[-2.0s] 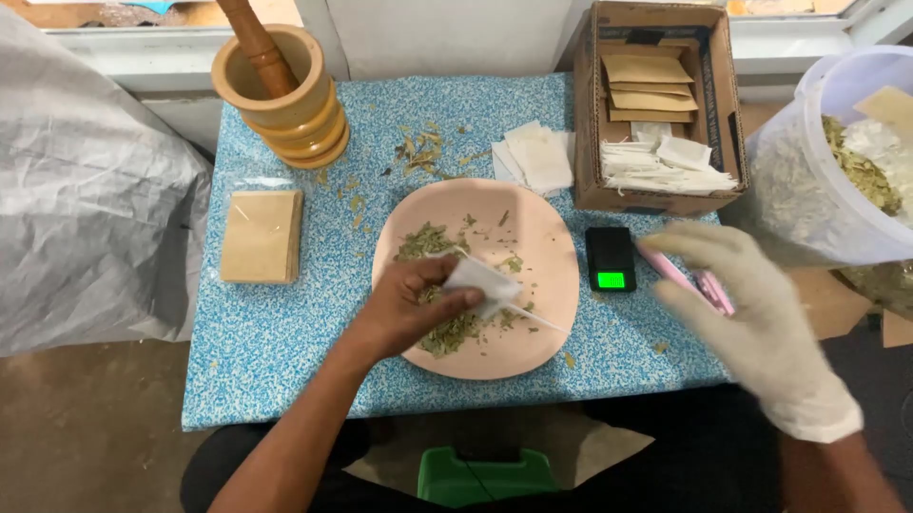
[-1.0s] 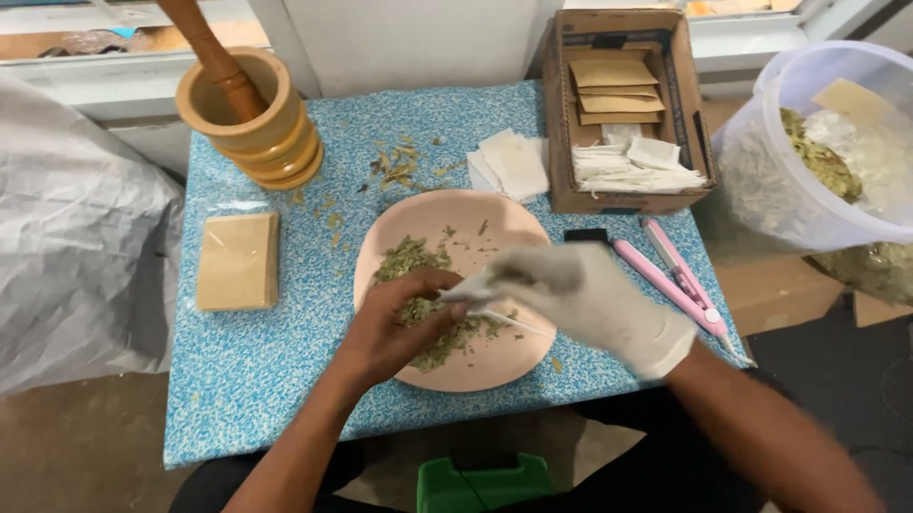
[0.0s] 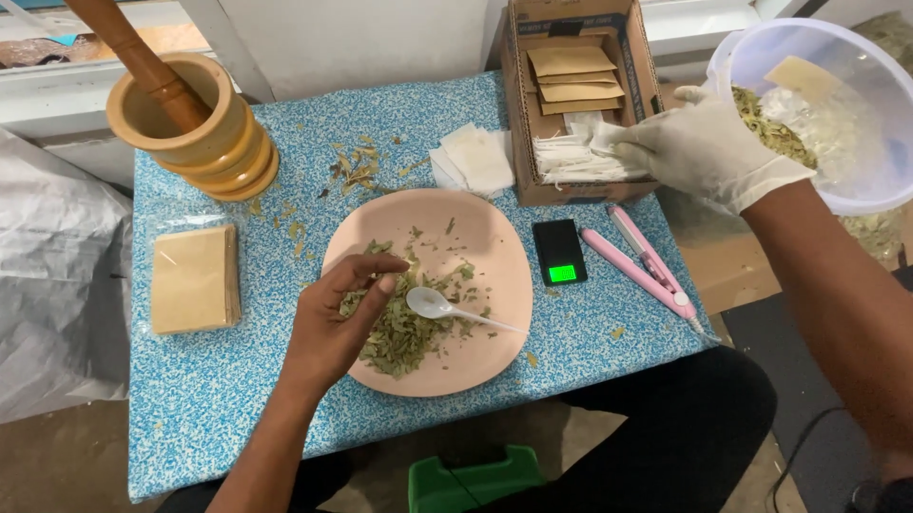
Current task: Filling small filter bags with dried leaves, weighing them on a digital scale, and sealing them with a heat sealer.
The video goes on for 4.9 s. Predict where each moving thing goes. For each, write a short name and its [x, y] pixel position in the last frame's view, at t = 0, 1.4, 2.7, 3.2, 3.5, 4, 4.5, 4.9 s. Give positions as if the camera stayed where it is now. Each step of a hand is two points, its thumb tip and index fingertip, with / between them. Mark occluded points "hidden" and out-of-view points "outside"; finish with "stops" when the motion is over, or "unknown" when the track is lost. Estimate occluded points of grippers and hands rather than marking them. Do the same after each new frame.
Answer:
white filter bag: hidden [467, 150] [401, 313] [414, 305] [412, 297] [410, 298] [383, 280] [348, 265]
left hand: [390, 282]/[403, 271] [366, 268]/[378, 252] [412, 309]/[411, 270] [402, 291]/[414, 263] [394, 287]/[406, 265] [407, 298]/[412, 265] [389, 300]/[384, 254] [350, 281]/[346, 234]
right hand: [615, 151]/[608, 133] [502, 155]/[495, 154] [421, 309]/[417, 297] [433, 287]/[437, 288] [441, 289]/[433, 265] [430, 313]/[412, 297] [458, 283]/[448, 254] [467, 325]/[470, 306]

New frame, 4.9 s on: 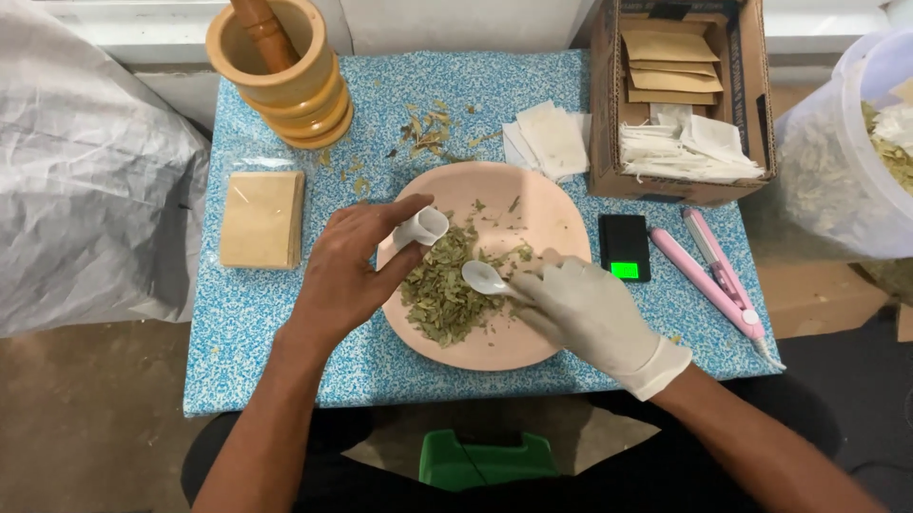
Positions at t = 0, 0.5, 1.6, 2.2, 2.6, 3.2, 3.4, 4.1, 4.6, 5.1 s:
white filter bag: [421, 228] [412, 224] [433, 251] [447, 271] [458, 278] [459, 281] [460, 282] [460, 276] [457, 270] [451, 261]
white plastic spoon: [501, 286] [495, 324] [506, 294] [540, 266] [552, 261] [529, 268] [529, 267] [515, 250] [533, 220] [514, 295]
left hand: [419, 244]/[424, 196] [413, 239]/[416, 191] [437, 266]/[444, 220] [452, 288]/[467, 243] [457, 293]/[475, 247] [457, 294]/[482, 242] [458, 295]/[481, 244] [469, 289]/[477, 224] [472, 286]/[475, 220] [461, 269]/[471, 214]
right hand: [519, 308]/[525, 289] [531, 316]/[507, 307] [522, 301]/[514, 285] [564, 274]/[551, 260] [583, 259]/[564, 252] [562, 259]/[540, 258] [564, 256]/[545, 262] [596, 255]/[567, 254] [574, 232]/[569, 205] [533, 298]/[547, 291]

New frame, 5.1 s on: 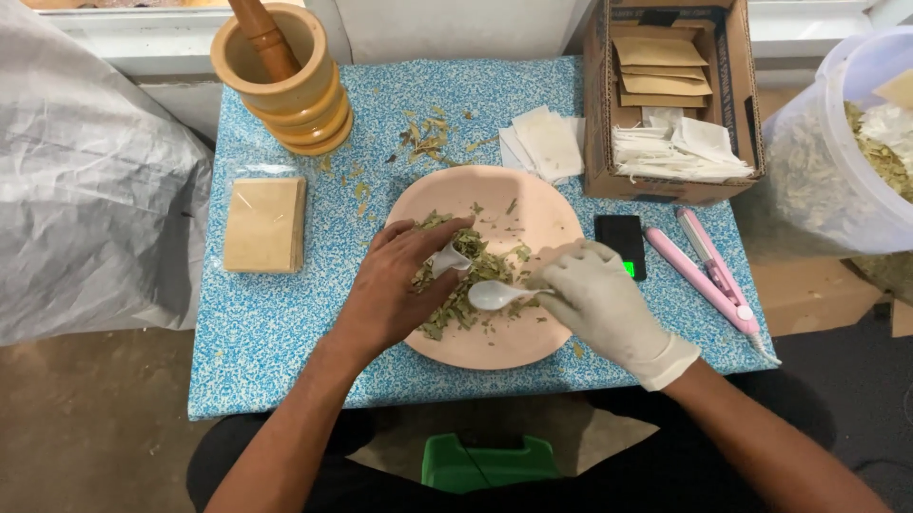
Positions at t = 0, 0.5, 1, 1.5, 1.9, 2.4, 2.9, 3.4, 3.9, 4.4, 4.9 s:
white filter bag: [449, 261] [455, 264] [455, 264] [456, 266] [456, 266] [455, 263] [453, 262] [400, 218] [397, 216] [437, 233] [445, 234]
left hand: [458, 269]/[468, 215] [463, 279]/[472, 223] [464, 279]/[470, 221] [465, 280]/[472, 217] [467, 280]/[474, 219] [464, 278]/[468, 219] [464, 277]/[470, 215] [407, 235]/[385, 167] [405, 233]/[376, 165] [448, 248]/[415, 185] [448, 252]/[418, 190]
right hand: [530, 298]/[544, 290] [504, 280]/[500, 254] [505, 267]/[497, 259] [505, 250]/[493, 238] [506, 240]/[496, 225] [500, 251]/[490, 236] [503, 236]/[504, 222] [474, 160]/[481, 158] [449, 118]/[450, 122] [455, 268]/[468, 230] [450, 250]/[466, 237]

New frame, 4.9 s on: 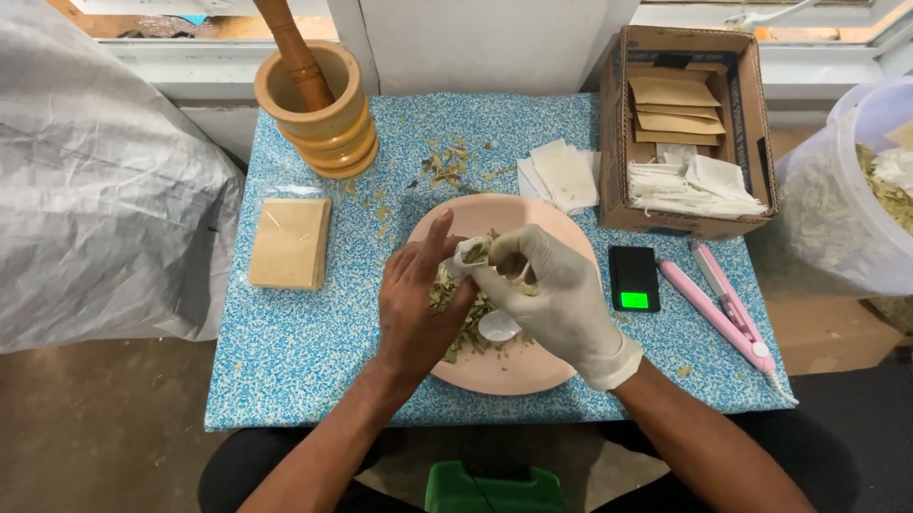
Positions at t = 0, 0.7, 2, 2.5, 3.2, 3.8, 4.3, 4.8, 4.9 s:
white filter bag: [468, 258] [497, 268] [422, 255] [444, 280] [446, 278] [448, 281] [431, 272] [420, 273] [420, 271]
white plastic spoon: [504, 325] [504, 325] [568, 287] [526, 292] [540, 263] [551, 315] [551, 300] [512, 198] [500, 194]
left hand: [469, 275]/[444, 215] [482, 279]/[495, 256] [395, 232]/[398, 209] [424, 249]/[437, 249] [452, 273]/[451, 257] [495, 320]/[472, 228] [467, 297]/[460, 247] [458, 291]/[448, 261] [457, 290]/[447, 261]
right hand: [472, 273]/[488, 262] [516, 272]/[515, 259] [594, 277]/[595, 282] [542, 279]/[533, 282] [557, 263]/[547, 258] [572, 301]/[579, 315] [570, 296]/[562, 291] [534, 200]/[530, 191] [527, 195]/[522, 187]

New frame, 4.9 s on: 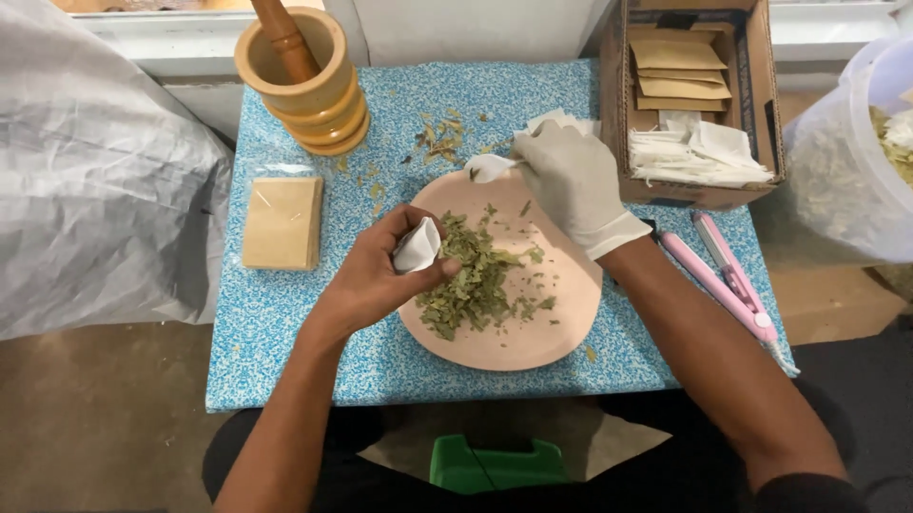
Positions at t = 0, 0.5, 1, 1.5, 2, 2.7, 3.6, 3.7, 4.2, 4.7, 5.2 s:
white filter bag: [417, 247] [406, 241] [417, 245] [419, 247] [448, 267] [475, 278] [467, 270] [466, 269] [464, 270] [461, 266] [441, 251]
white plastic spoon: [498, 165] [523, 158] [537, 259] [514, 280] [544, 248] [541, 244] [526, 239] [526, 238] [526, 239] [538, 233] [546, 303]
left hand: [455, 265]/[444, 236] [443, 258]/[432, 232] [453, 258]/[446, 235] [453, 261]/[448, 239] [470, 298]/[466, 258] [512, 297]/[478, 261] [508, 283]/[466, 259] [506, 281]/[464, 260] [503, 282]/[462, 258] [500, 277]/[463, 251] [482, 255]/[452, 232]
right hand: [526, 167]/[521, 159] [554, 169]/[550, 158] [563, 252]/[558, 251] [541, 271]/[533, 267] [576, 246]/[562, 241] [580, 244]/[564, 231] [558, 243]/[555, 226] [560, 244]/[557, 225] [560, 251]/[554, 230] [574, 240]/[575, 223] [568, 291]/[579, 301]

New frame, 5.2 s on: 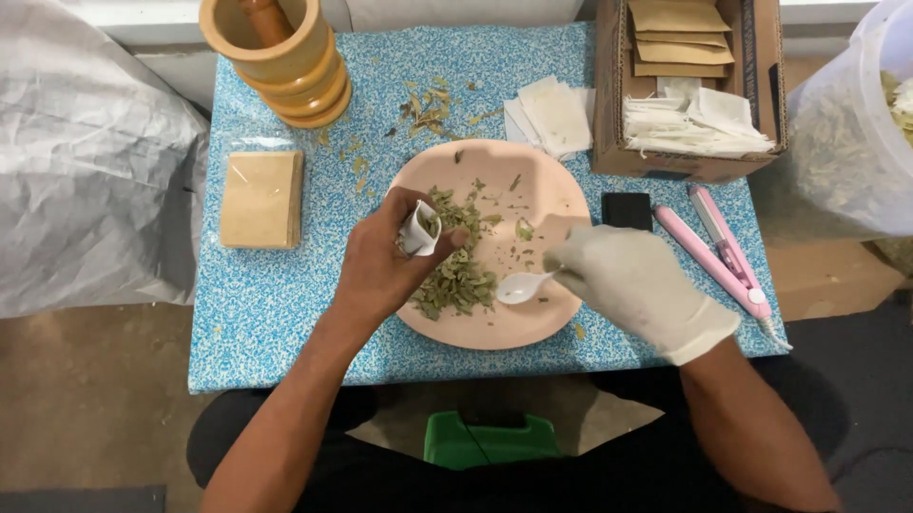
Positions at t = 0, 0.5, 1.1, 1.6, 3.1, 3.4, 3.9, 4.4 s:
white filter bag: [419, 231] [414, 233] [441, 248] [447, 254] [469, 237] [492, 227] [487, 216] [499, 226]
white plastic spoon: [531, 284] [507, 247] [523, 206] [500, 219] [502, 282] stops
left hand: [463, 235]/[432, 210] [455, 233]/[430, 218] [471, 257]/[451, 229] [488, 261]/[458, 229] [494, 263]/[468, 208] [472, 240]/[472, 225] [467, 229]/[473, 227] [480, 250]/[468, 232]
right hand: [554, 271]/[565, 281] [534, 247]/[532, 239] [571, 214]/[561, 198] [544, 227]/[532, 209] [509, 241]/[516, 229] [526, 227]/[531, 212] [512, 214]/[515, 193] [514, 230]/[520, 209]

